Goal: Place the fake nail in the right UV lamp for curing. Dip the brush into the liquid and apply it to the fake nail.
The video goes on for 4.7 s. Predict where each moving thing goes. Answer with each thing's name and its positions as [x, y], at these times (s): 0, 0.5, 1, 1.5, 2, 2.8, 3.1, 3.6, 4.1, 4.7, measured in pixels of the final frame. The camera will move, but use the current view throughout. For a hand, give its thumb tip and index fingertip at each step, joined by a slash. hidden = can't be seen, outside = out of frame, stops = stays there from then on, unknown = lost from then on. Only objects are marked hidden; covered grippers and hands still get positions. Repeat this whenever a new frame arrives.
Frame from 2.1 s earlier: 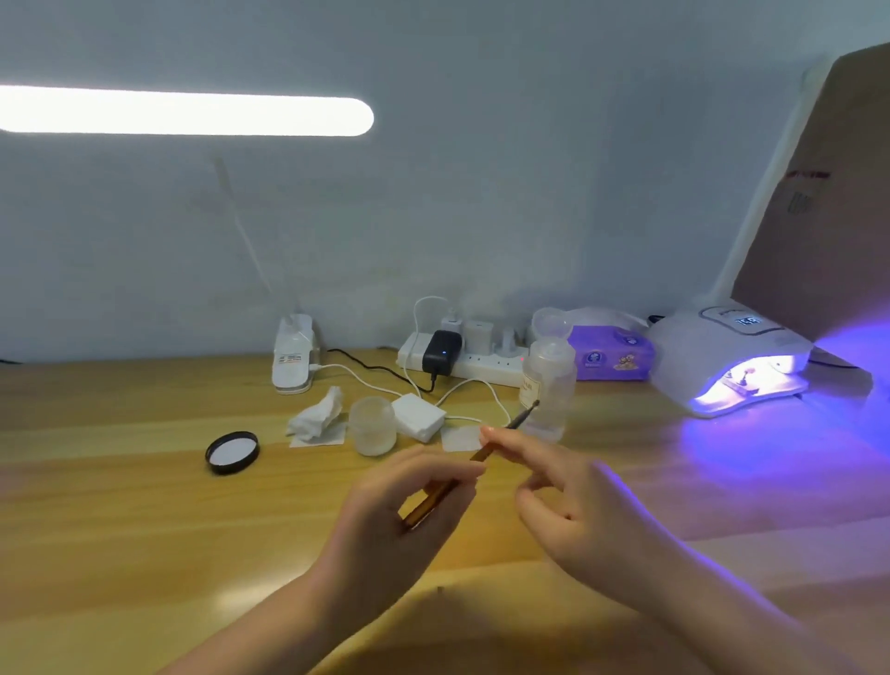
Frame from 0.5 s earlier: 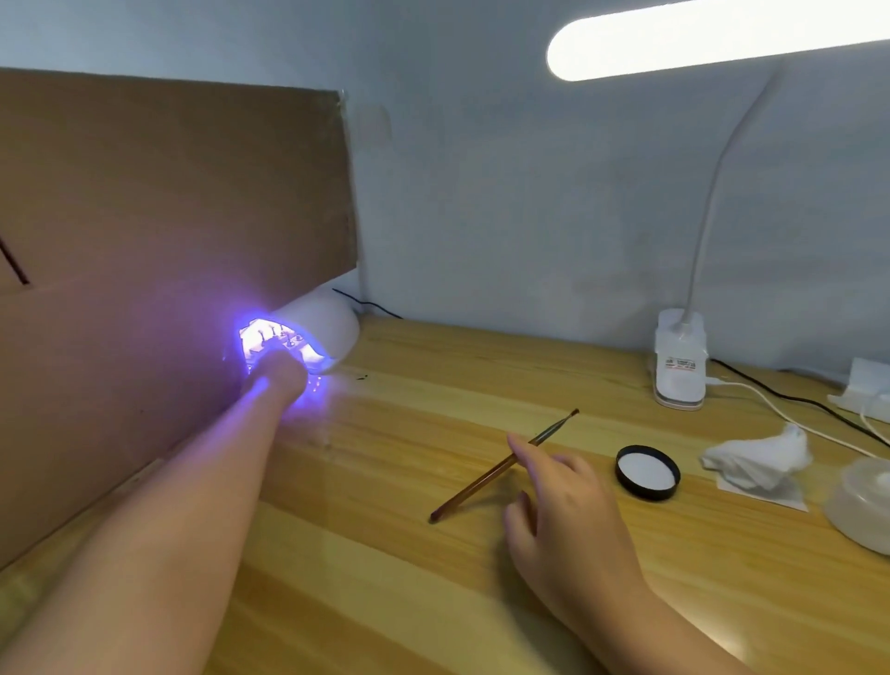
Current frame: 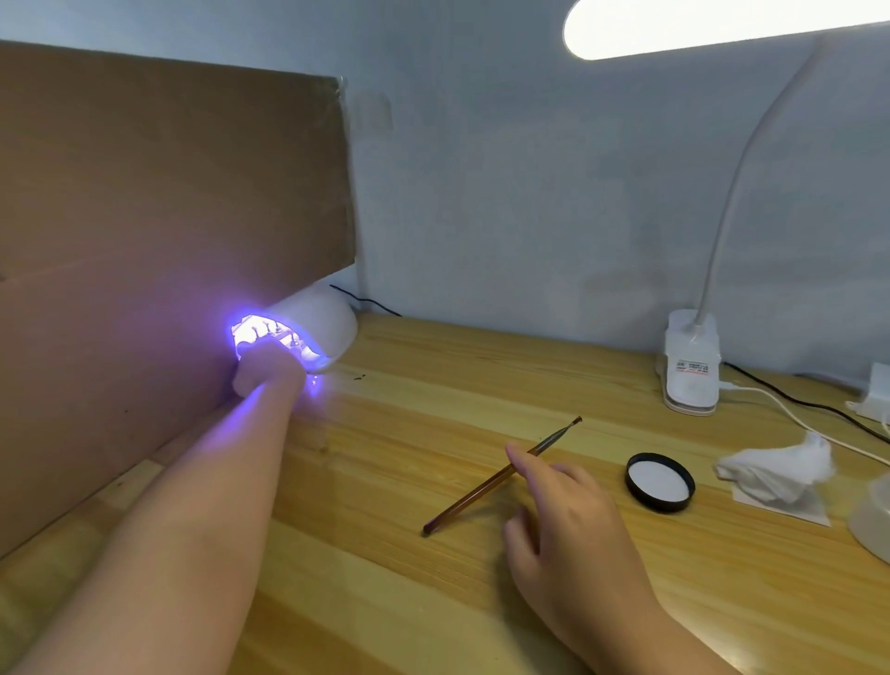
thin brown nail brush: [502, 475] [501, 473] [572, 474] outside outside outside outside outside outside [854, 434]
wooden holder with fake nail stands: hidden [272, 379] [325, 409] [864, 483] outside outside outside outside outside outside
fake nail on small metal stand: hidden hidden [304, 415] outside outside hidden hidden hidden hidden hidden
fake nail on small metal stand: hidden hidden [321, 402] [808, 453] outside outside outside stops
left hand: [278, 368]/[263, 362] [295, 378]/[254, 399] [316, 420]/[299, 433] [744, 488]/[737, 494] outside outside outside outside outside [848, 419]/[885, 447]
right hand: [520, 533]/[504, 455] [527, 527]/[510, 451] [611, 514]/[578, 419] outside outside outside outside outside outside outside

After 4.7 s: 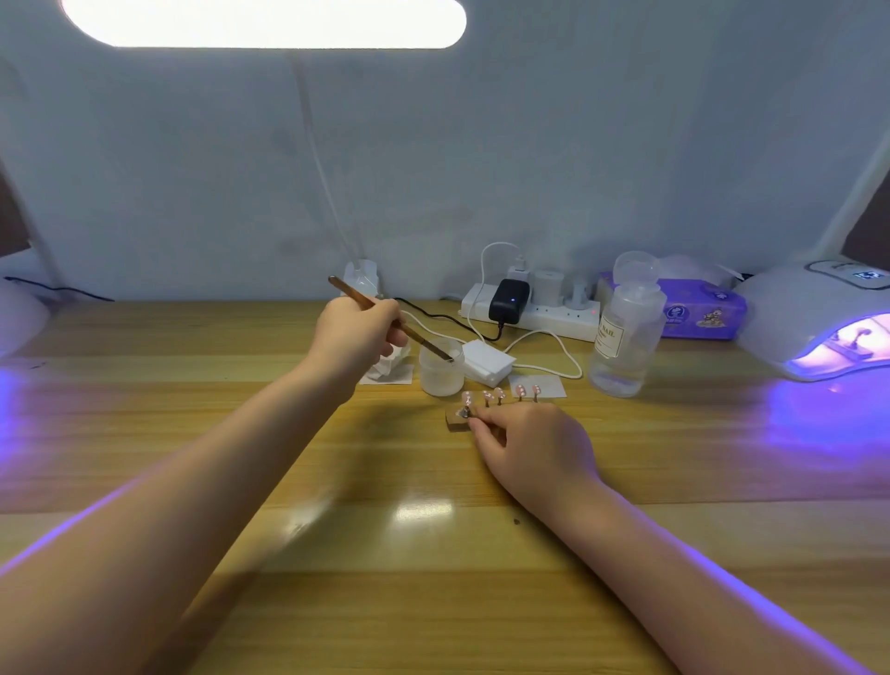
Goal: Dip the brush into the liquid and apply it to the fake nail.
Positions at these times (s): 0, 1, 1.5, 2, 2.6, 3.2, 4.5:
thin brown nail brush: [391, 319] [350, 384] [360, 393] [401, 436] [396, 449] [392, 434] [391, 449]
wooden holder with fake nail stands: [481, 415] [453, 419] [468, 423] stops
left hand: [388, 311]/[404, 323] [361, 367]/[362, 358] [371, 375]/[385, 362] [422, 412]/[438, 393] [417, 418]/[443, 414] [408, 406]/[434, 400] [414, 416]/[437, 416]
right hand: [472, 409]/[468, 405] [451, 404]/[472, 419] [467, 395]/[468, 406] [479, 390]/[474, 378] stops

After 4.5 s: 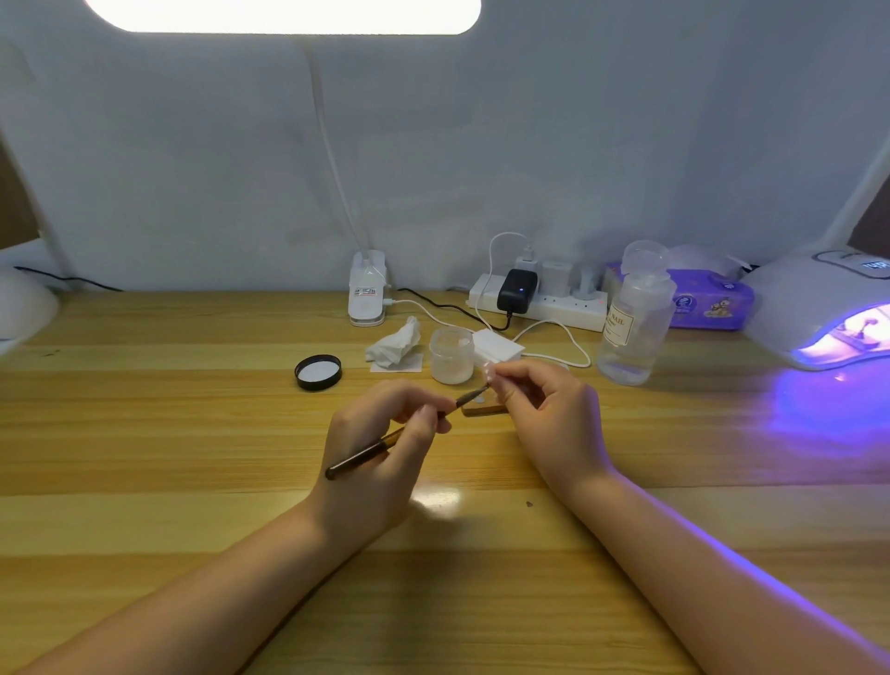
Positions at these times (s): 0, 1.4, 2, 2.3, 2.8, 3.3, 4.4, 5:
thin brown nail brush: [407, 431] [423, 416] [421, 419] [410, 430] [403, 427] [411, 420] [407, 409] [410, 409]
left hand: [431, 400]/[452, 400] [448, 397]/[458, 376] [443, 400]/[459, 382] [433, 398]/[454, 396] [425, 397]/[449, 399] [433, 396]/[453, 391] [426, 389]/[443, 381] [431, 394]/[448, 376]

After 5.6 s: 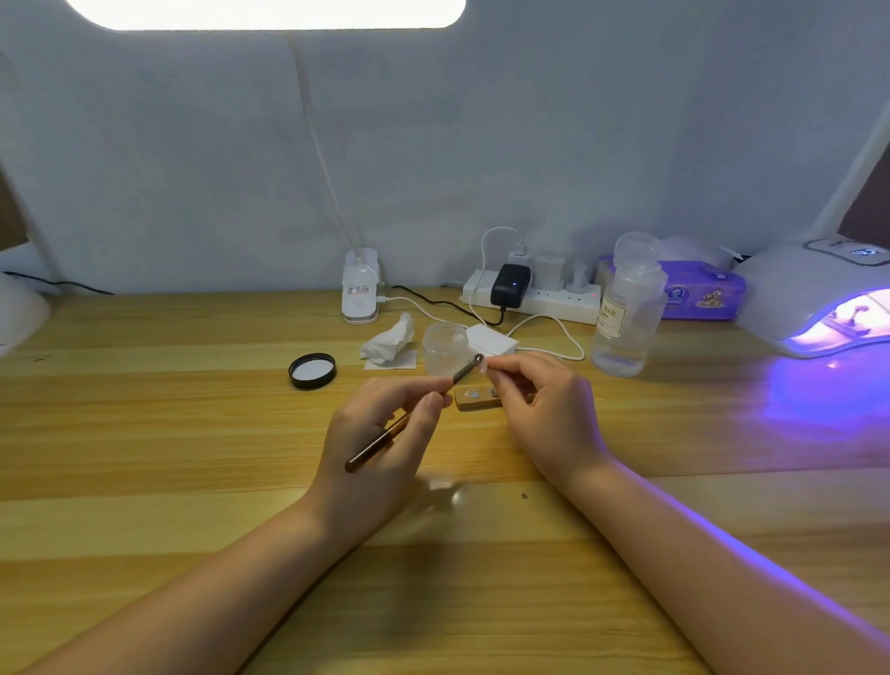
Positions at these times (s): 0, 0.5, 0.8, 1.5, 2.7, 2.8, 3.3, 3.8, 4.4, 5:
thin brown nail brush: [414, 412] [419, 414] [409, 424] [408, 418] [401, 405] [399, 403] [404, 415] [389, 401] stops
fake nail on small metal stand: [485, 365] [486, 365] [487, 364] [489, 365] [489, 363] [486, 363] [492, 362] [479, 369] [455, 382] [461, 380]
left hand: [436, 395]/[452, 377] [444, 400]/[457, 380] [435, 402]/[455, 394] [429, 393]/[449, 386] [419, 381]/[442, 377] [418, 381]/[438, 374] [420, 388]/[445, 391] [404, 373]/[426, 369] stops
right hand: [495, 371]/[486, 357] [495, 371]/[485, 354] [499, 372]/[489, 354] [500, 373]/[490, 355] [490, 376]/[482, 365] [488, 378]/[479, 365] [490, 378]/[482, 367] [478, 378]/[479, 374] [469, 377]/[465, 377] [484, 392]/[507, 406]

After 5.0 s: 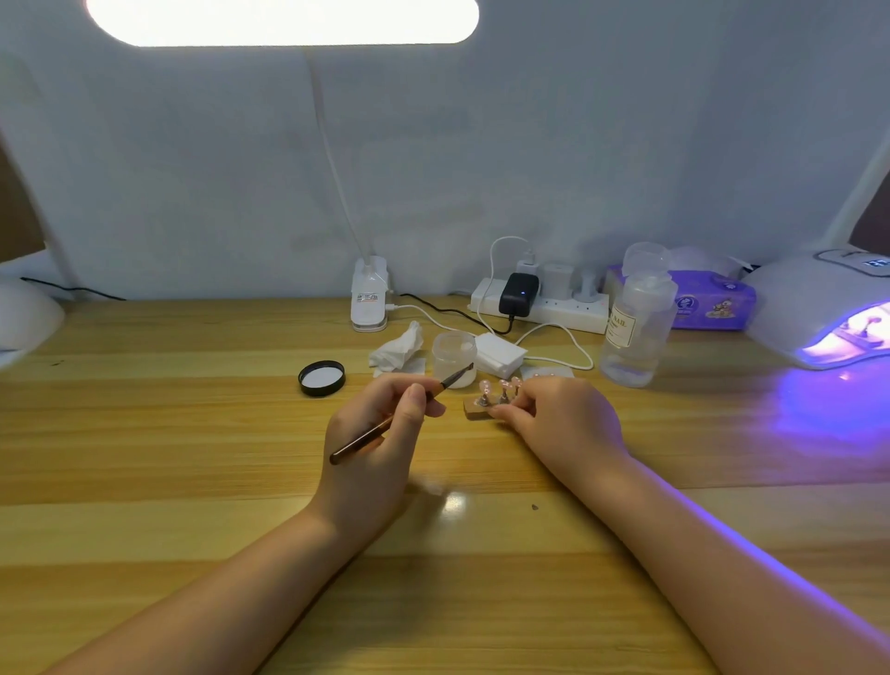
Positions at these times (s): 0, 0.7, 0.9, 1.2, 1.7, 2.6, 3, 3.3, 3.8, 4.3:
thin brown nail brush: [402, 412] [405, 415] [406, 415] [409, 408] [437, 408] [429, 408] [412, 420] [420, 426] stops
fake nail on small metal stand: [505, 391] [503, 383] [501, 385] [490, 395] [488, 393] [494, 397] [500, 387] [491, 377] stops
left hand: [417, 386]/[440, 384] [423, 391]/[443, 385] [424, 390]/[444, 384] [435, 390]/[449, 376] [468, 423]/[469, 374] [466, 422]/[461, 373] [434, 401]/[449, 385] [443, 408]/[459, 388] [446, 411]/[461, 388] [449, 413]/[467, 390]
right hand: [492, 401]/[515, 416] [499, 386]/[496, 385] [499, 390]/[495, 390] [487, 400]/[487, 400] [484, 392]/[482, 396] [491, 401]/[491, 399] [492, 391]/[493, 391] [491, 388]/[490, 379] stops

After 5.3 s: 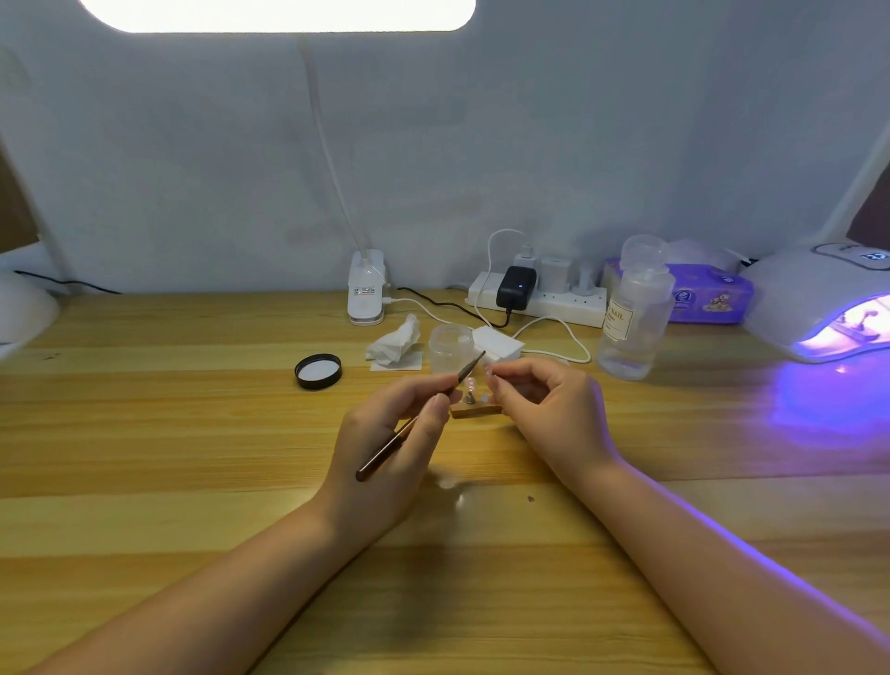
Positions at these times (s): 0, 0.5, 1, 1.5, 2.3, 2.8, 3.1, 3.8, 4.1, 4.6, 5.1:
left hand: [445, 398]/[461, 371] [430, 391]/[453, 378] [433, 391]/[453, 385] [447, 404]/[465, 385] [440, 404]/[462, 393] [447, 410]/[468, 400] [456, 406]/[471, 383] [442, 407]/[467, 397] [437, 393]/[458, 371] [436, 394]/[460, 378] [442, 403]/[465, 387]

